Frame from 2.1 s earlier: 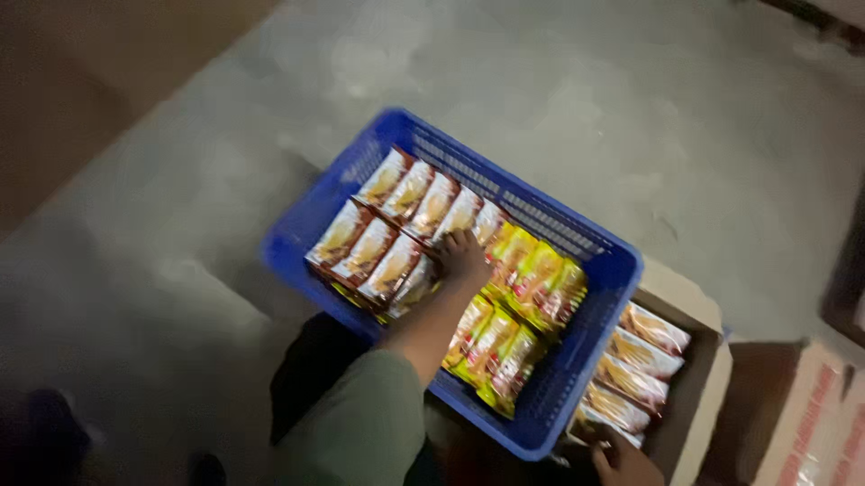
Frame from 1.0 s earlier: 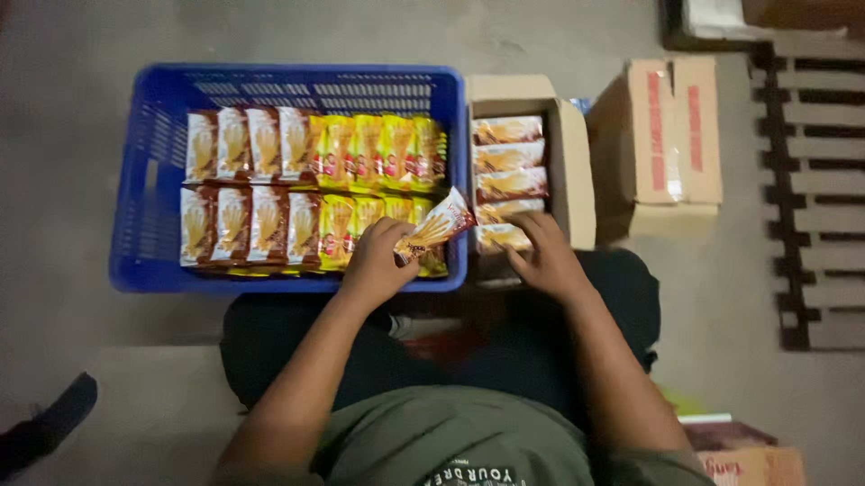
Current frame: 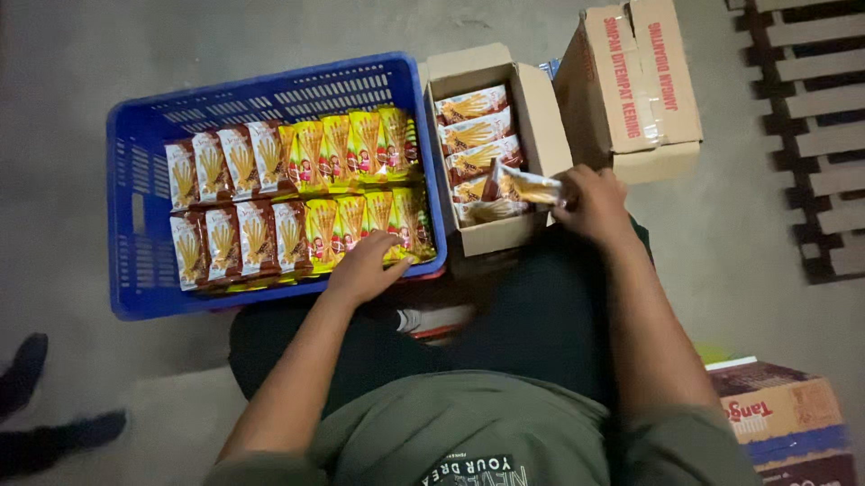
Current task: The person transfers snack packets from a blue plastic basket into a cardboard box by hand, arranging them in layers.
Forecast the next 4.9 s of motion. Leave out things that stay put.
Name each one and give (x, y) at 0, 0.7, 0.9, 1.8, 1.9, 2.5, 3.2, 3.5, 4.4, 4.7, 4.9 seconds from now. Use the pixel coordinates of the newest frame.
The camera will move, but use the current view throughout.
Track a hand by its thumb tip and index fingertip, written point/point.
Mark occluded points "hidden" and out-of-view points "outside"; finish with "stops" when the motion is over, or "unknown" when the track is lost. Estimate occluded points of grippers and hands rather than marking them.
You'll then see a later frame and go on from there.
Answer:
white and brown snack packet: (524, 186) (477, 188) (474, 185) (486, 177) (483, 177) (479, 183) stops
white and brown snack packet: (289, 236) (289, 236) (289, 236) (289, 236) (289, 236) (289, 236) (289, 236) (281, 225) (290, 225) (314, 210) (393, 236)
left hand: (408, 268)/(403, 251) (407, 264)/(403, 258) (407, 263)/(403, 259) (406, 259)/(403, 257) (405, 258)/(403, 256) (406, 256)/(401, 258) (304, 248)/(291, 250) (305, 253)/(289, 248) (310, 256)/(282, 242) (319, 253)/(299, 229) (369, 283)/(373, 243)
right hand: (555, 222)/(561, 191) (510, 187)/(507, 182) (499, 185)/(495, 174) (463, 218)/(455, 192) (470, 218)/(467, 184) (476, 218)/(476, 187) (518, 210)/(502, 198) (510, 210)/(501, 204) (513, 216)/(503, 211) (501, 208)/(491, 202) (464, 239)/(449, 194)

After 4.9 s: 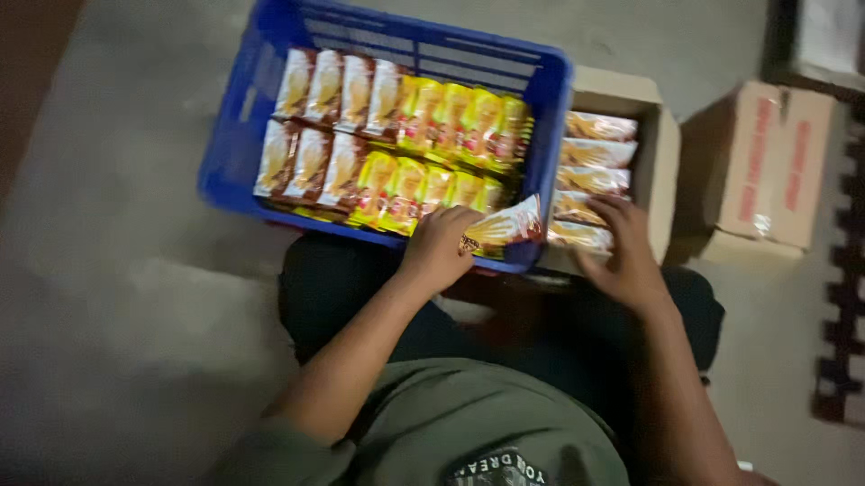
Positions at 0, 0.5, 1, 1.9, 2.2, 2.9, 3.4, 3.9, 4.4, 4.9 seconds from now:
white and brown snack packet: (503, 225) (571, 276) (628, 224) (591, 208) stops
white and brown snack packet: (384, 100) (384, 100) (384, 100) (384, 100) (384, 100) (384, 100) (384, 100) (384, 100) (391, 94) (418, 114)
left hand: (464, 260)/(484, 224) (543, 294)/(569, 264) (492, 242)/(492, 225) (501, 235)/(497, 233) (498, 235)/(494, 232) (492, 232)/(490, 233) (440, 200)/(442, 194) (392, 117)/(379, 111) (403, 135)/(372, 114) (412, 157)/(399, 128)
right hand: (578, 257)/(587, 209) (591, 305)/(595, 267) (650, 261)/(663, 233) (600, 229)/(604, 228) (571, 239)/(595, 223) (587, 225)/(593, 228) (578, 228)/(595, 240) (576, 222)/(590, 236) (590, 226)/(600, 238) (585, 225)/(602, 241)

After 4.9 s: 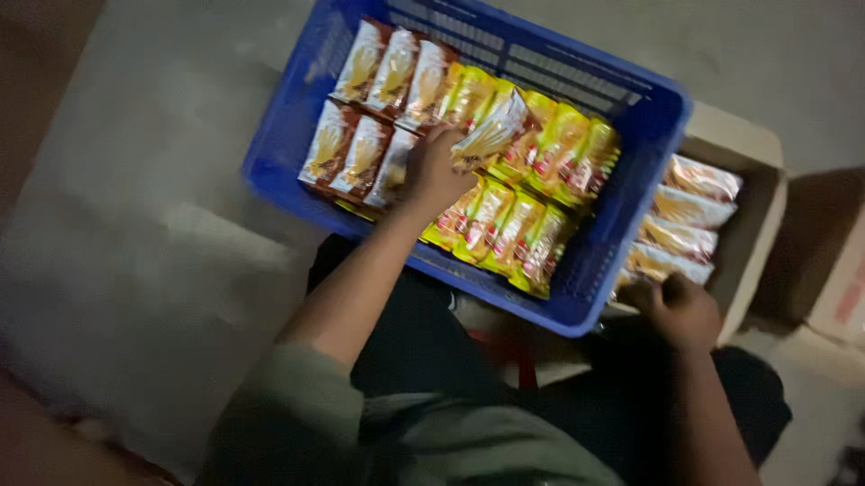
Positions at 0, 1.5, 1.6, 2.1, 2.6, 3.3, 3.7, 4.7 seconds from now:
white and brown snack packet: (492, 131) (724, 255) (745, 230) (687, 171) (701, 173) (707, 177) stops
white and brown snack packet: (392, 169) (392, 169) (392, 169) (392, 169) (392, 169) (392, 169) (392, 169) (402, 151)
left hand: (476, 181)/(467, 144) (597, 349)/(593, 301) (598, 336)/(589, 289) (590, 333)/(582, 295) (592, 333)/(590, 301) (597, 329)/(584, 306) (582, 320)/(573, 302) (421, 194)/(389, 170)
right hand: (652, 288)/(666, 308) (744, 316)/(773, 291) (763, 271)/(794, 257) (726, 199)/(728, 168) (657, 200)/(676, 161) (654, 268)/(655, 249) (636, 316)/(636, 306) (653, 311)/(645, 295)

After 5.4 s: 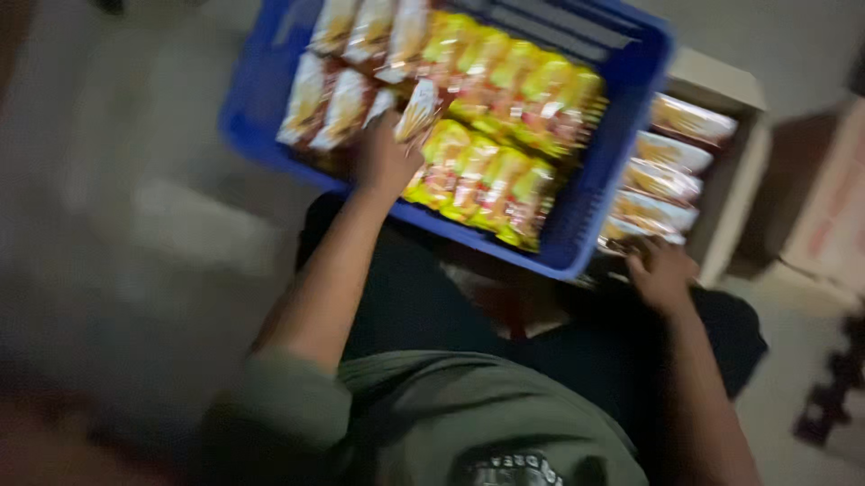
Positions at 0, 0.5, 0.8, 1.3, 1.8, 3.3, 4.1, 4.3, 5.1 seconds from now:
white and brown snack packet: (416, 115) (625, 255) (655, 292) (708, 239) (691, 165) (677, 159) stops
white and brown snack packet: (343, 109) (343, 109) (343, 109) (343, 109) (343, 109) (343, 109) (343, 109) (352, 103) (345, 90)
left hand: (414, 152)/(403, 129) (579, 277)/(610, 245) (621, 306)/(665, 284) (601, 282)/(616, 228) (597, 269)/(598, 229) (588, 249)/(595, 227) (361, 120)/(344, 106) (363, 143)/(340, 114) (346, 127)/(334, 103)
right hand: (628, 259)/(631, 250) (668, 301)/(713, 253) (671, 329)/(692, 298) (718, 289)/(742, 266) (724, 207)/(734, 173) (616, 258)/(620, 244) (620, 261)/(616, 241) (625, 263)/(616, 245) (625, 267)/(616, 250)

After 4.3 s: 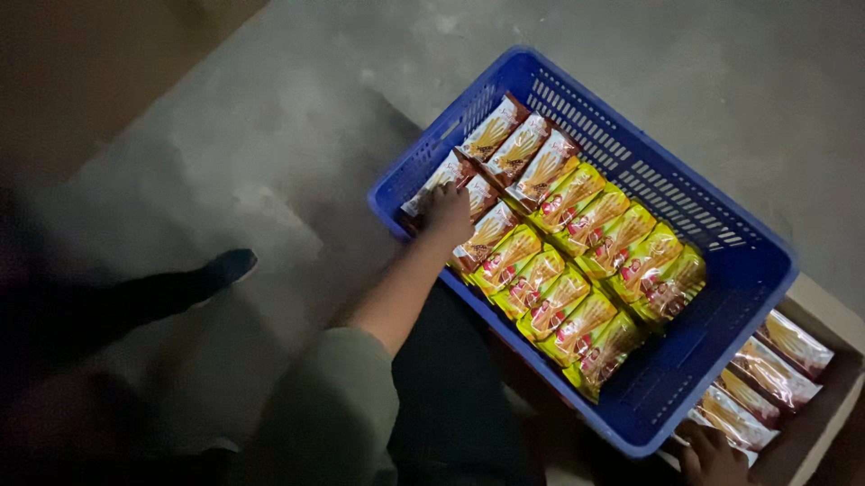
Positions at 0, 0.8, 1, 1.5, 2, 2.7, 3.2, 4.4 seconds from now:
white and brown snack packet: (477, 197) (484, 193) (534, 224) (664, 411) (682, 457) (752, 394) (763, 398) (768, 370)
left hand: (473, 234)/(464, 203) (473, 222)/(471, 199) (511, 257)/(514, 226) (613, 417)/(646, 392) outside/(705, 442) (626, 406)/(625, 394) (634, 407)/(630, 396) (631, 403)/(621, 392)
right hand: (688, 451)/(682, 426) (688, 457)/(681, 432) (684, 446)/(683, 424) (679, 480)/(704, 423) outside/(704, 467) (779, 440)/(783, 414) (724, 403)/(758, 377) (703, 400)/(717, 386)

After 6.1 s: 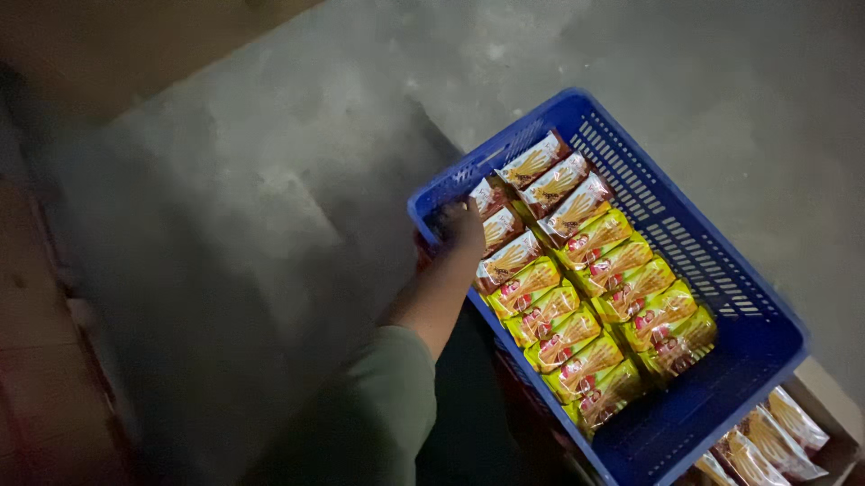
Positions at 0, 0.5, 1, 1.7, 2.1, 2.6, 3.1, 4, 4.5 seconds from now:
white and brown snack packet: (481, 200) (311, 389) (440, 332) (595, 318) (601, 265) (576, 237) stops
left hand: (469, 199)/(464, 207) (342, 397)/(312, 396) (457, 363)/(428, 342) (599, 347)/(593, 312) (566, 323)/(539, 295) (551, 329)/(543, 319) (551, 326)/(544, 316) (546, 321)/(540, 317) (862, 443)/(854, 372)

